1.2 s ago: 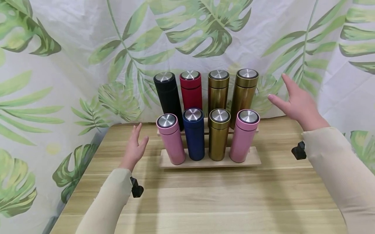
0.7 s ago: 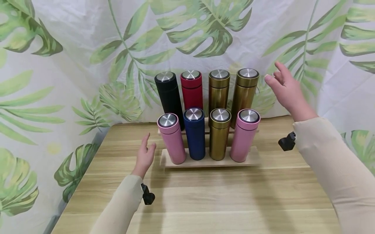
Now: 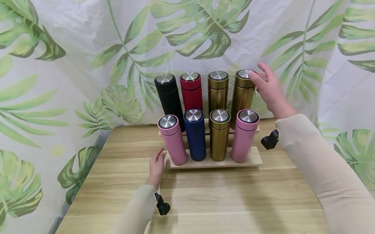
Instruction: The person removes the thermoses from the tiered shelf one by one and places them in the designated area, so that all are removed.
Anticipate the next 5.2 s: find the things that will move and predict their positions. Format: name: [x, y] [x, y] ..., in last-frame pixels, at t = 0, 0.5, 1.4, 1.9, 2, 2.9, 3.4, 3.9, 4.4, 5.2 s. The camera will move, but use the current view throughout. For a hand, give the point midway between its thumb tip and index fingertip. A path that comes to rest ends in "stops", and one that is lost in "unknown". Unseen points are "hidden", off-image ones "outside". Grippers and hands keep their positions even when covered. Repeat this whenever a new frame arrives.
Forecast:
gold thermos: [243, 96] [243, 95] [243, 95] [246, 94] [248, 93] [274, 93] [278, 95] [275, 101] [269, 110] [266, 118]
right hand: [246, 67] [240, 73] [237, 78] [240, 75] [242, 74] [274, 65] [279, 70] [277, 79] [271, 90] [267, 102]

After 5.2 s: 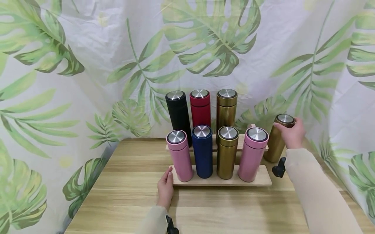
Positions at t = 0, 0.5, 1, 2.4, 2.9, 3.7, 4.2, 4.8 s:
right hand: [276, 120] [276, 122] [283, 106] [245, 86] [228, 94] [219, 100] [221, 100] [224, 97]

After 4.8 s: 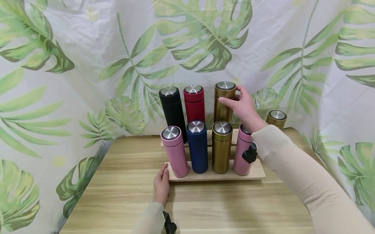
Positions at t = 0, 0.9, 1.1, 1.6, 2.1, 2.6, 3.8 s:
gold thermos: [223, 105] [241, 99] [246, 99] [261, 100] [274, 103] [287, 109] [304, 123]
right hand: [218, 93] [237, 78] [244, 78] [259, 79] [273, 81] [287, 87] [301, 103]

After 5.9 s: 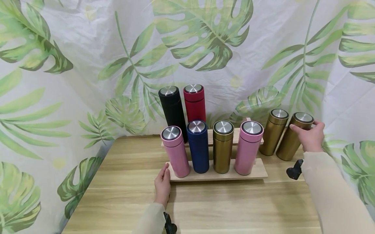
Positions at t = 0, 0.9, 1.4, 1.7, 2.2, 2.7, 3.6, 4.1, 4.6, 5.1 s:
red thermos: [195, 105] [195, 105] [195, 105] [195, 105] [195, 105] [195, 105] [196, 107] [206, 108] [222, 105] [243, 106]
right hand: [294, 122] [288, 80] [252, 76] [232, 78] [208, 86] [192, 89] [188, 93] [199, 89] [215, 86] [238, 85]

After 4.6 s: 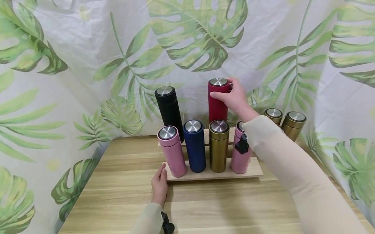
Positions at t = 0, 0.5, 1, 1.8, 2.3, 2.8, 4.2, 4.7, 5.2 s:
red thermos: [218, 105] [238, 106] [257, 106] [285, 117] [289, 130] [287, 139] [280, 145] stops
right hand: [211, 87] [233, 86] [254, 84] [287, 93] [292, 108] [291, 120] [284, 125] [285, 101] [254, 82]

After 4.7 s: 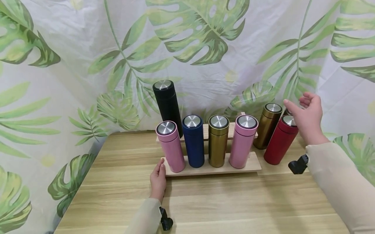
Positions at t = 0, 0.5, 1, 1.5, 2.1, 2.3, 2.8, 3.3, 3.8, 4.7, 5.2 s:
black thermos: [168, 104] [168, 104] [168, 104] [168, 104] [168, 104] [168, 104] [167, 107] [168, 107] [177, 101] [213, 90] [239, 87]
right hand: [286, 96] [255, 76] [220, 71] [190, 75] [163, 82] [161, 84] [158, 88] [159, 89] [170, 82] [209, 65] [237, 60]

